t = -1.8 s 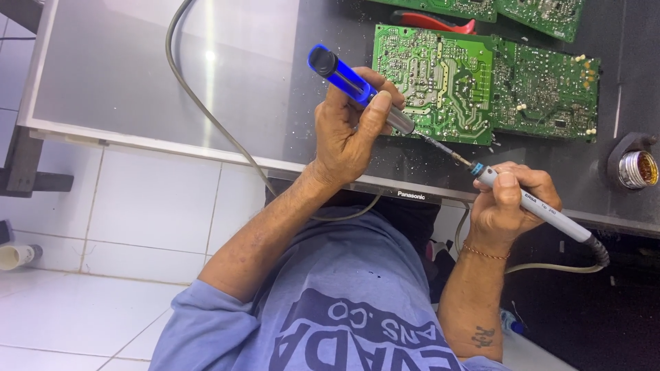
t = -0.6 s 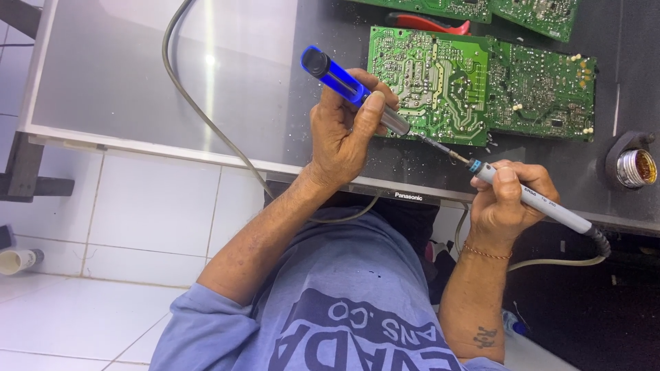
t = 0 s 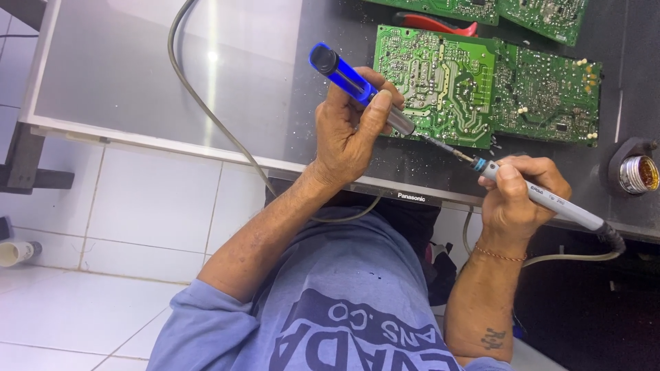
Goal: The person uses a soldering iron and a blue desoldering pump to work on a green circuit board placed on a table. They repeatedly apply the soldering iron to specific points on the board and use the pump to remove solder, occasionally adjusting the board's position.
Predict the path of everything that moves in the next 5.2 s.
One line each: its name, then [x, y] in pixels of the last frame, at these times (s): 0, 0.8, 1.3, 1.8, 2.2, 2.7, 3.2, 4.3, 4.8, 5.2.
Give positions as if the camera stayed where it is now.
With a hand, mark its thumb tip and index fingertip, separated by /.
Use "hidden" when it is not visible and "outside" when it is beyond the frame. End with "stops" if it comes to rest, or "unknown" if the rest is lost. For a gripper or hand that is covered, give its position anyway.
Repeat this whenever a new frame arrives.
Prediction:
blue and silver desoldering pump: [368, 95] [364, 93] [365, 96] [364, 95] [366, 87] [353, 69] [344, 23] [441, 90] [509, 136] [521, 131]
grey soldering iron: [518, 184] [517, 188] [503, 211] [502, 213] [508, 202] [511, 199] [509, 199] [626, 151] [654, 78] [608, 93]
left hand: [383, 97]/[382, 82] [378, 94]/[375, 77] [380, 95]/[378, 83] [379, 95]/[377, 80] [376, 88]/[374, 62] [331, 25]/[370, 57] outside/[366, 10] [460, 95]/[484, 83] [483, 150]/[485, 159] [488, 149]/[514, 118]
right hand: [504, 168]/[506, 168] [505, 171]/[504, 171] [486, 185]/[494, 186] [484, 187]/[491, 187] [497, 180]/[499, 181] [498, 179]/[498, 178] [499, 178]/[498, 178] [645, 164]/[633, 116] [649, 79]/[650, 40] [596, 110]/[589, 56]

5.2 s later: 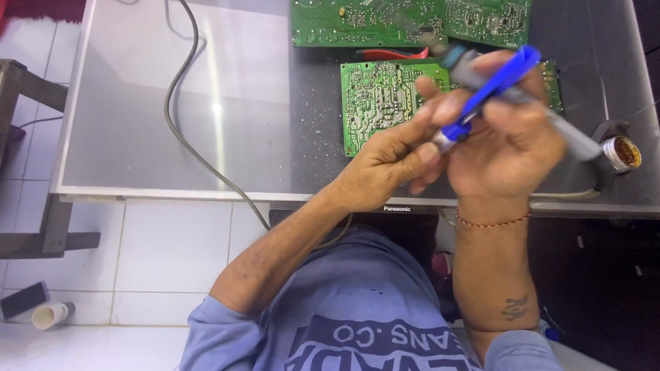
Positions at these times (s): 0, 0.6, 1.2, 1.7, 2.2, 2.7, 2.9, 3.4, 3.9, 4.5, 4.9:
blue and silver desoldering pump: [454, 133] [464, 100] [525, 70] [512, 75] [485, 73] [461, 82] [457, 90] [463, 104] [471, 95] [473, 87] [473, 85]
grey soldering iron: [505, 93] [515, 57] [575, 48] [562, 48] [531, 51] [498, 70] [495, 71] [517, 46] [530, 40] [527, 33] [533, 28]
left hand: [433, 152]/[452, 123] [435, 127]/[455, 138] [415, 181]/[412, 157] [401, 168]/[401, 167] [376, 145]/[388, 128] [411, 151]/[421, 151] [413, 157]/[421, 155] [420, 158]/[432, 151] [400, 158]/[420, 175] [401, 190]/[401, 182] [395, 187]/[404, 183]
right hand: [502, 108]/[482, 67] [505, 77]/[498, 29] [575, 40]/outside [562, 43]/outside [526, 45]/[534, 5] [467, 82]/[493, 26] [466, 85]/[491, 29] [494, 66]/[519, 5] [496, 62]/outside [501, 49]/outside [503, 47]/outside

